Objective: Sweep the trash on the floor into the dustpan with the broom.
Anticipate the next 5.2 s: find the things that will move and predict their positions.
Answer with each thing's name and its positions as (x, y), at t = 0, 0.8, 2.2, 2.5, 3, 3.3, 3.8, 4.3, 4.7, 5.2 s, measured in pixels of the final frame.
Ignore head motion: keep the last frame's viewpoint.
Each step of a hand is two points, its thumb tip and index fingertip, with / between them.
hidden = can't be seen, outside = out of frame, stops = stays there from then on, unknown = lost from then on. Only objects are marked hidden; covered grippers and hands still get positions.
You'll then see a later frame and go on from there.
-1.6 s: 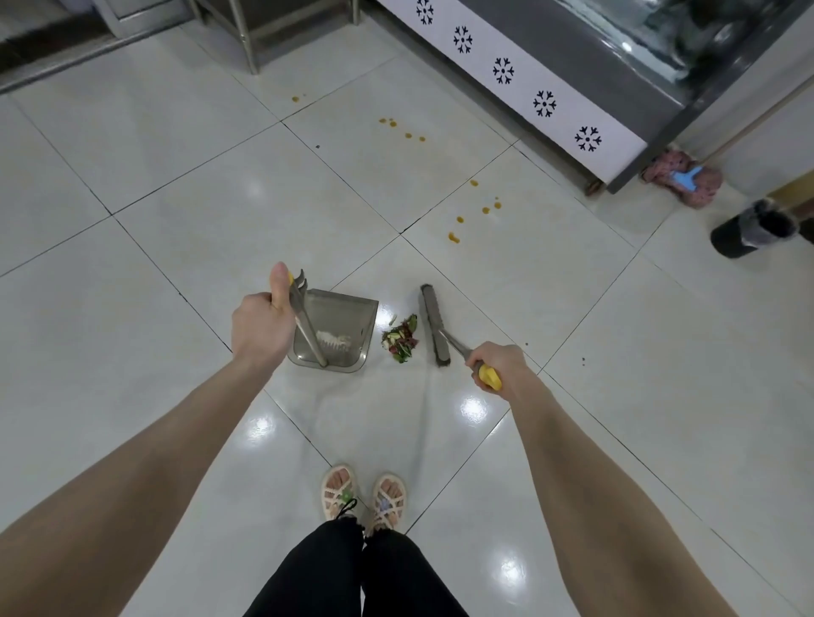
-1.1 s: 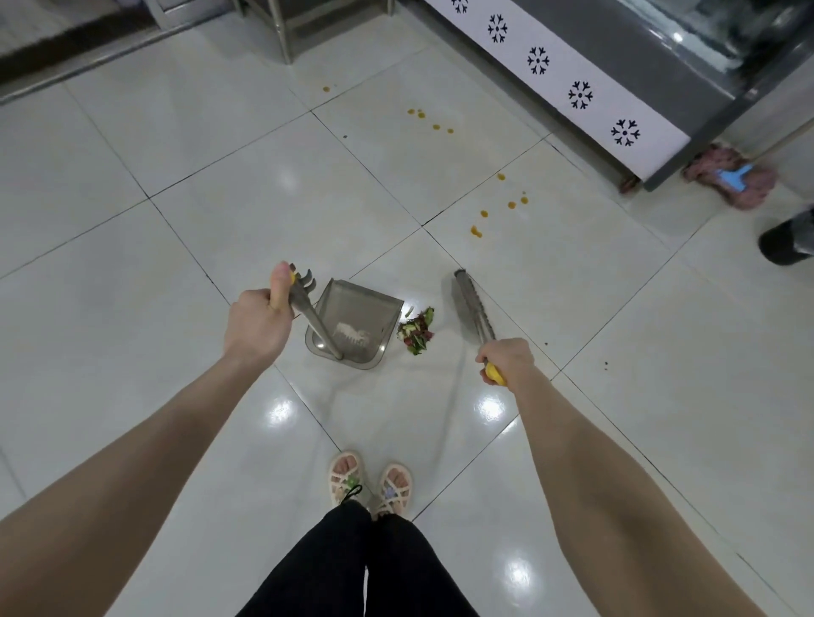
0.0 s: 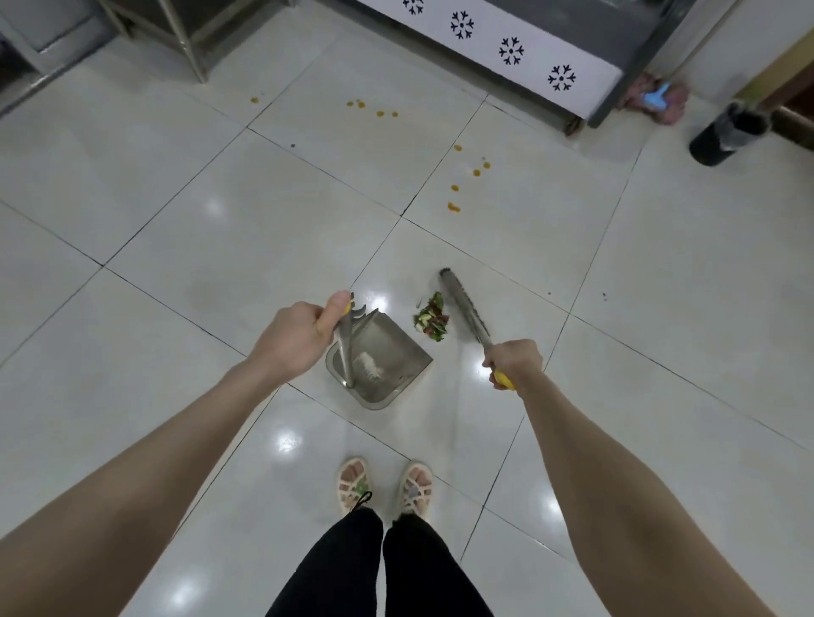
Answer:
gray long-handled dustpan: (373, 357) (390, 330) (391, 333) (386, 344) (371, 366) (361, 369) (359, 379) (346, 386) (341, 391) (343, 404)
gray broom with yellow tip: (478, 328) (472, 309) (467, 309) (444, 332) (446, 352) (443, 344) (436, 360) (408, 371) (420, 357) (415, 371)
left hand: (347, 286)/(328, 342) (386, 270)/(355, 318) (382, 311)/(336, 338) (378, 318)/(335, 350) (365, 331)/(322, 366) (351, 340)/(307, 375) (343, 350)/(320, 378) (328, 356)/(314, 381) (323, 367)/(286, 403) (321, 377)/(298, 400)
right hand: (487, 366)/(488, 362) (475, 346)/(480, 341) (472, 334)/(474, 332) (455, 366)/(457, 365) (476, 381)/(479, 379) (455, 379)/(462, 375) (460, 385)/(465, 378) (435, 394)/(440, 388) (445, 385)/(448, 378) (448, 393)/(445, 387)

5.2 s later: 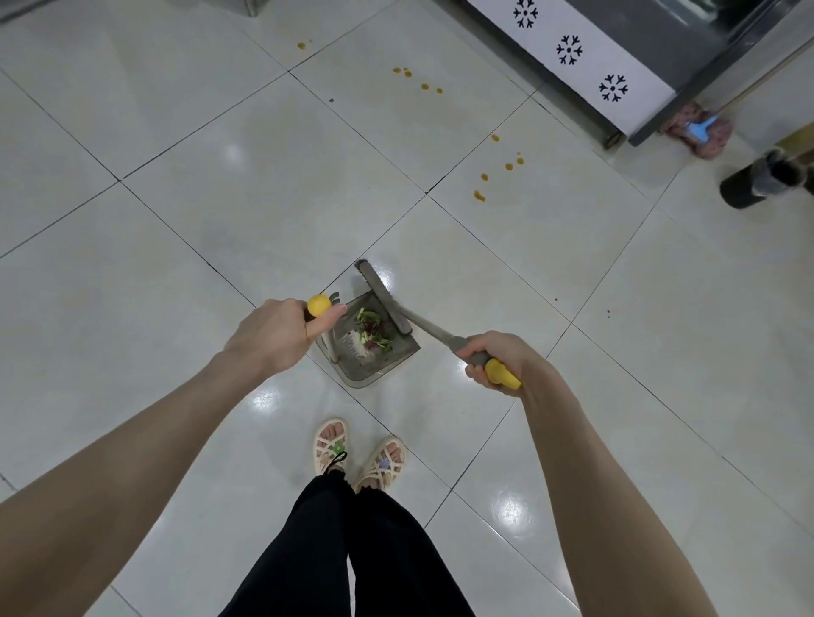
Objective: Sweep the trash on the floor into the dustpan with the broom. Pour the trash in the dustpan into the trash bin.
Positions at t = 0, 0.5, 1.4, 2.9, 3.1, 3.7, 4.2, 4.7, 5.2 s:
gray long-handled dustpan: (359, 341) (322, 344) (277, 314) (230, 281) (242, 264) (405, 223) (636, 191) (809, 142) outside
gray broom with yellow tip: (430, 328) (393, 340) (359, 327) (339, 294) (357, 290) (483, 280) (679, 253) outside outside
left hand: (345, 306)/(311, 331) (318, 304)/(272, 337) (266, 277)/(222, 300) (204, 225)/(180, 257) (224, 199)/(204, 233) (416, 155)/(362, 184) (672, 143)/(597, 156) outside/(785, 104) outside
right hand: (459, 354)/(456, 350) (420, 368)/(431, 359) (363, 367)/(368, 361) (361, 335)/(367, 332) (380, 332)/(385, 328) (494, 327)/(496, 322) (699, 301)/(694, 297) outside outside

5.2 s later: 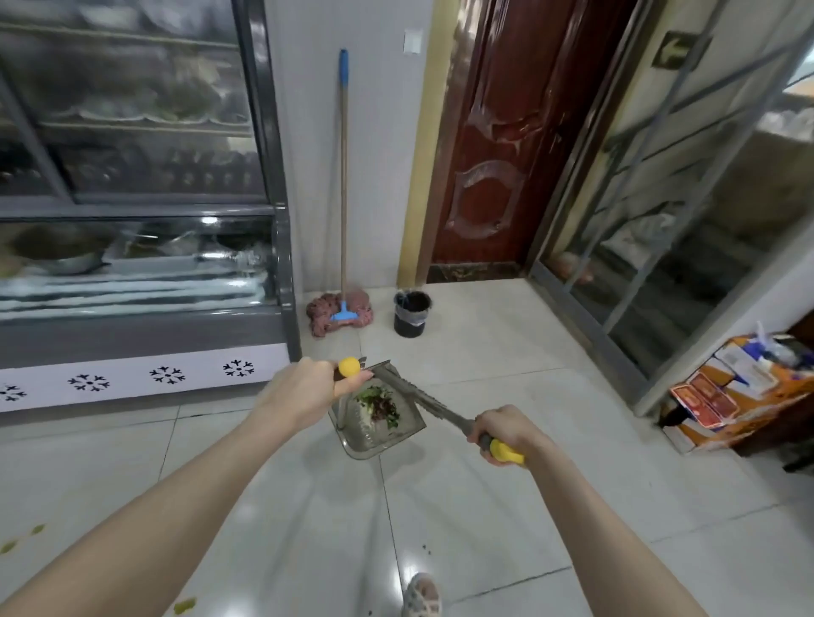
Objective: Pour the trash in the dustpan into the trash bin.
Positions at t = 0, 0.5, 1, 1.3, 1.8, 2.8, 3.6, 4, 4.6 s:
gray long-handled dustpan: (371, 413) (423, 266) (436, 208) (439, 186) (447, 180) (491, 183) (500, 184) stops
gray broom with yellow tip: (444, 413) (469, 270) (469, 219) (464, 201) (470, 197) (509, 205) (517, 207) stops
left hand: (371, 367)/(331, 387) (426, 240)/(394, 251) (441, 191)/(414, 202) (442, 175)/(424, 180) (456, 166)/(432, 183) (511, 188)/(483, 193) (525, 192)/(493, 200) (525, 192)/(496, 195) (525, 192)/(498, 192)
right hand: (475, 440)/(480, 436) (490, 284)/(492, 281) (485, 228)/(485, 228) (479, 210)/(478, 212) (484, 203)/(483, 205) (520, 214)/(520, 213) stops

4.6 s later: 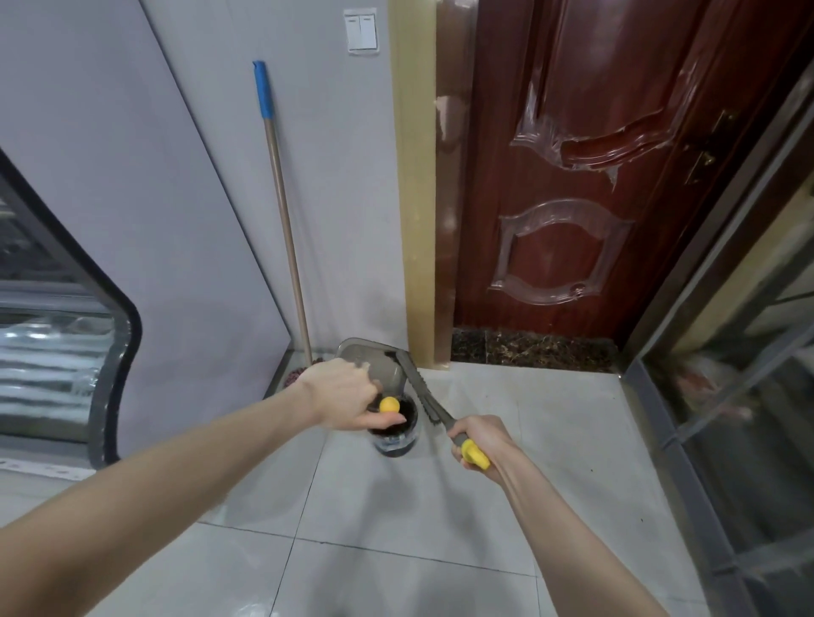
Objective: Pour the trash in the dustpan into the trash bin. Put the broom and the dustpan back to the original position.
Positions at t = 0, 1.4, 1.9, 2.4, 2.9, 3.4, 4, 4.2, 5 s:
gray long-handled dustpan: (370, 374) (329, 413) (210, 464) (158, 470) (137, 447) (133, 419) (163, 383) (165, 376) (159, 380)
gray broom with yellow tip: (438, 410) (409, 411) (300, 429) (240, 435) (207, 415) (173, 386) (184, 365) stops
left hand: (407, 421)/(371, 388) (344, 381)/(296, 382) (201, 394)/(156, 428) (138, 404)/(116, 453) (118, 392)/(117, 440) (112, 376)/(117, 422) (141, 357)/(141, 395) (135, 347)/(148, 393) (123, 355)/(128, 385)
right hand: (452, 438)/(450, 436) (427, 428)/(429, 424) (321, 426)/(326, 420) (254, 424)/(258, 419) (220, 403)/(222, 396) (180, 371)/(179, 362) (176, 353)/(174, 349) (176, 352)/(174, 347) (160, 353)/(167, 358)

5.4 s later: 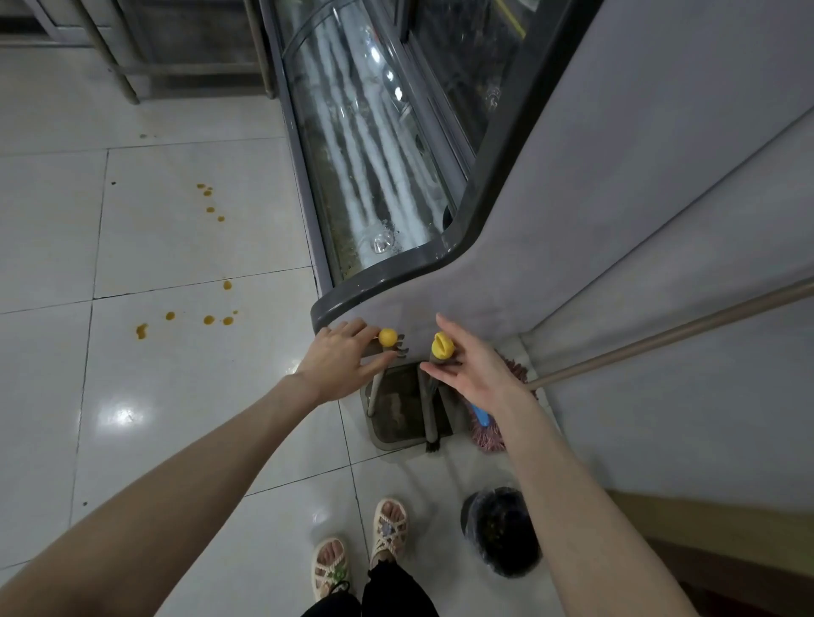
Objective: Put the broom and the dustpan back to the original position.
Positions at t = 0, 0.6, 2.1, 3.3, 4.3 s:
gray broom with yellow tip: (430, 383) (413, 384) (404, 378) stops
right hand: (429, 323)/(429, 327) (415, 319)/(423, 349) (413, 300)/(423, 334) (406, 328)/(403, 342) (402, 321)/(404, 340)

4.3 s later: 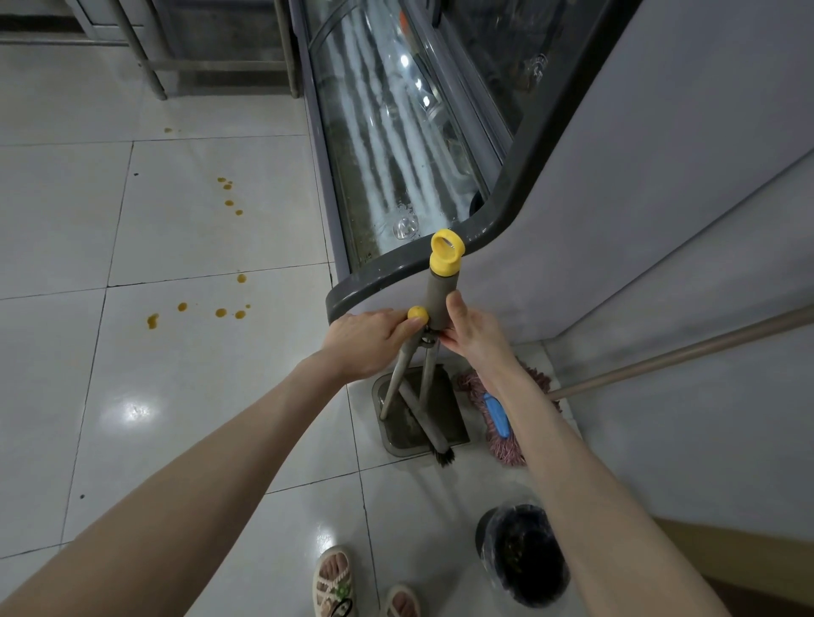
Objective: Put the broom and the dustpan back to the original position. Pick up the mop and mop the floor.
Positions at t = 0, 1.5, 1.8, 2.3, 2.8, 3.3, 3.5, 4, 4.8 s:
gray long-handled dustpan: (407, 402) (412, 404) (414, 412) (410, 410) (419, 410) (413, 411) (409, 411) (405, 411) (443, 458)
gray broom with yellow tip: (430, 360) (432, 363) (432, 370) (429, 364) (426, 355) (424, 359) (423, 361) (407, 360) (428, 392)
left hand: (423, 313)/(411, 327) (425, 317)/(414, 326) (422, 326)/(418, 337) (412, 323)/(406, 334) (413, 320)/(407, 330) (416, 320)/(407, 336) (416, 317)/(406, 333) (402, 318)/(392, 338) (442, 344)/(431, 356)
right hand: (436, 292)/(432, 324) (454, 306)/(438, 312) (446, 308)/(432, 314) (437, 309)/(433, 310) (447, 286)/(441, 300) (441, 297)/(436, 332) (431, 303)/(421, 325) (421, 305)/(408, 322) (537, 320)/(522, 329)

